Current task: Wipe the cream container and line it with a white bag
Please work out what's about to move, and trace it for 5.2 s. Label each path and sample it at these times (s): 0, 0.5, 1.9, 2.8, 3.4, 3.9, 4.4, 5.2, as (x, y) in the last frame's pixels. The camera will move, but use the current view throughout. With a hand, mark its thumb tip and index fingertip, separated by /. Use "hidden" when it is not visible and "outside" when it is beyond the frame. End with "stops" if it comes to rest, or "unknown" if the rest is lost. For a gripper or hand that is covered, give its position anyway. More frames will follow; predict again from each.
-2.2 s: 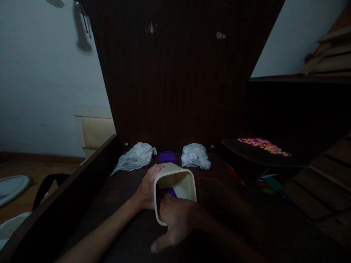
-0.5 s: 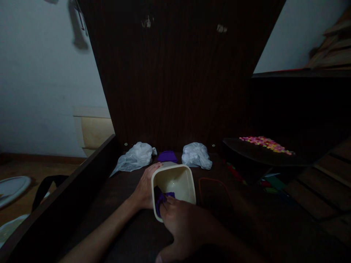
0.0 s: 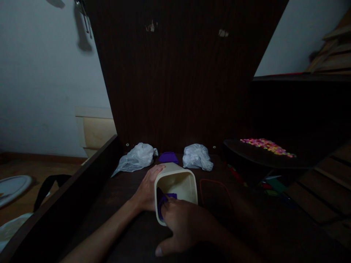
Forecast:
purple cloth: (166, 202) (171, 190) (174, 190) (170, 204) (172, 192) (174, 190) (173, 203) (172, 201)
right hand: (157, 261)/(163, 219) (161, 251)/(160, 210) (165, 257)/(166, 213) (174, 247)/(164, 212) (174, 253)/(165, 203) (167, 248)/(160, 198) (184, 262)/(171, 213) (176, 250)/(165, 205)

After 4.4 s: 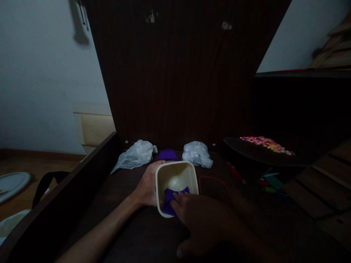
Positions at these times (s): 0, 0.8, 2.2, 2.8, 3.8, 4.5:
purple cloth: (173, 200) (171, 198) (169, 200) (174, 187) (167, 202) (172, 189)
right hand: (183, 257)/(171, 210) (175, 246)/(165, 202) (162, 213)/(159, 204) (173, 245)/(162, 194) (165, 211)/(159, 205) (164, 249)/(157, 200)

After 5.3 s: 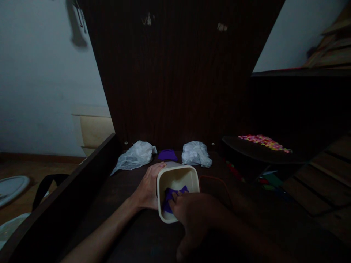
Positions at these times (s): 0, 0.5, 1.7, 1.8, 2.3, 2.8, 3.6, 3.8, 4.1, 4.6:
cream plastic container: (178, 191) (174, 190) (173, 186) (173, 186) (173, 179) (172, 180) (168, 181) (169, 181) (169, 179) (167, 175)
purple cloth: (174, 197) (169, 188) (159, 199) (163, 204) (182, 157) (167, 143) (167, 150) stops
white plastic bag: (136, 156) (136, 156) (136, 156) (136, 156) (136, 156) (136, 156) (136, 156) (136, 156) (134, 157) (151, 145)
left hand: (170, 206)/(165, 167) (168, 199)/(164, 167) (165, 196)/(163, 166) (165, 197)/(162, 166) (172, 207)/(164, 165) (173, 212)/(164, 167) (171, 212)/(167, 168) (171, 214)/(167, 169) (171, 212)/(168, 167) (161, 210)/(159, 162)
right hand: (183, 254)/(169, 205) (167, 251)/(168, 212) (161, 250)/(163, 215) (161, 239)/(165, 217) (184, 152)/(180, 158) (166, 140)/(166, 142) (148, 154)/(148, 151) (147, 154)/(148, 155) (145, 157)/(150, 160) (161, 126)/(163, 130)

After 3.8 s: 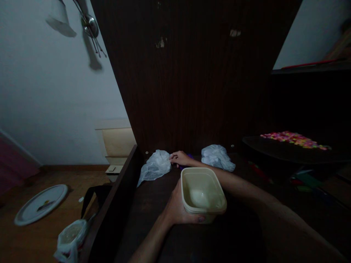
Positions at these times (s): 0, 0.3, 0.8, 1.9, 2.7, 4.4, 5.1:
white plastic bag: (156, 165) (156, 166) (173, 155) (174, 154) (175, 158) (174, 136) (192, 159)
left hand: (205, 223)/(192, 178) (205, 221)/(194, 177) (197, 221)/(184, 171) (162, 138)/(164, 148) (122, 126)/(147, 126) (155, 115)/(121, 77) (140, 118)/(137, 116)
right hand: (168, 162)/(169, 162) (167, 166)/(172, 168) (180, 136)/(182, 139) (193, 147)/(192, 136) (202, 138)/(203, 141) (231, 117)/(233, 118) (225, 127)/(229, 129)

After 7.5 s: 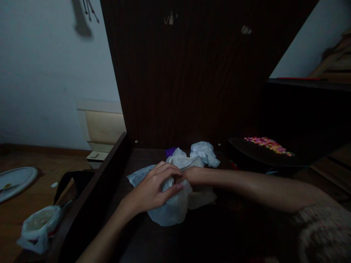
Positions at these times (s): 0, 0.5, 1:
left hand: (182, 187)/(185, 179) (192, 178)/(190, 181) (189, 191)/(190, 183)
right hand: (179, 185)/(182, 183) (190, 157)/(187, 150) (203, 152)/(203, 151)

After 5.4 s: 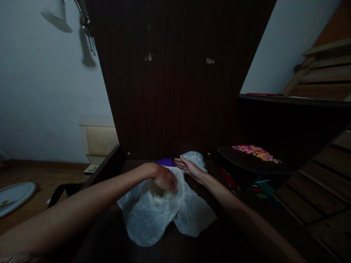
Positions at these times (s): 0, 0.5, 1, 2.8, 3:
left hand: (178, 189)/(177, 188) (167, 172)/(168, 172) (166, 170)/(162, 174) (170, 208)/(165, 204) (172, 208)/(166, 204)
right hand: (179, 157)/(173, 162) (181, 173)/(181, 181) (183, 183)/(188, 188) unknown

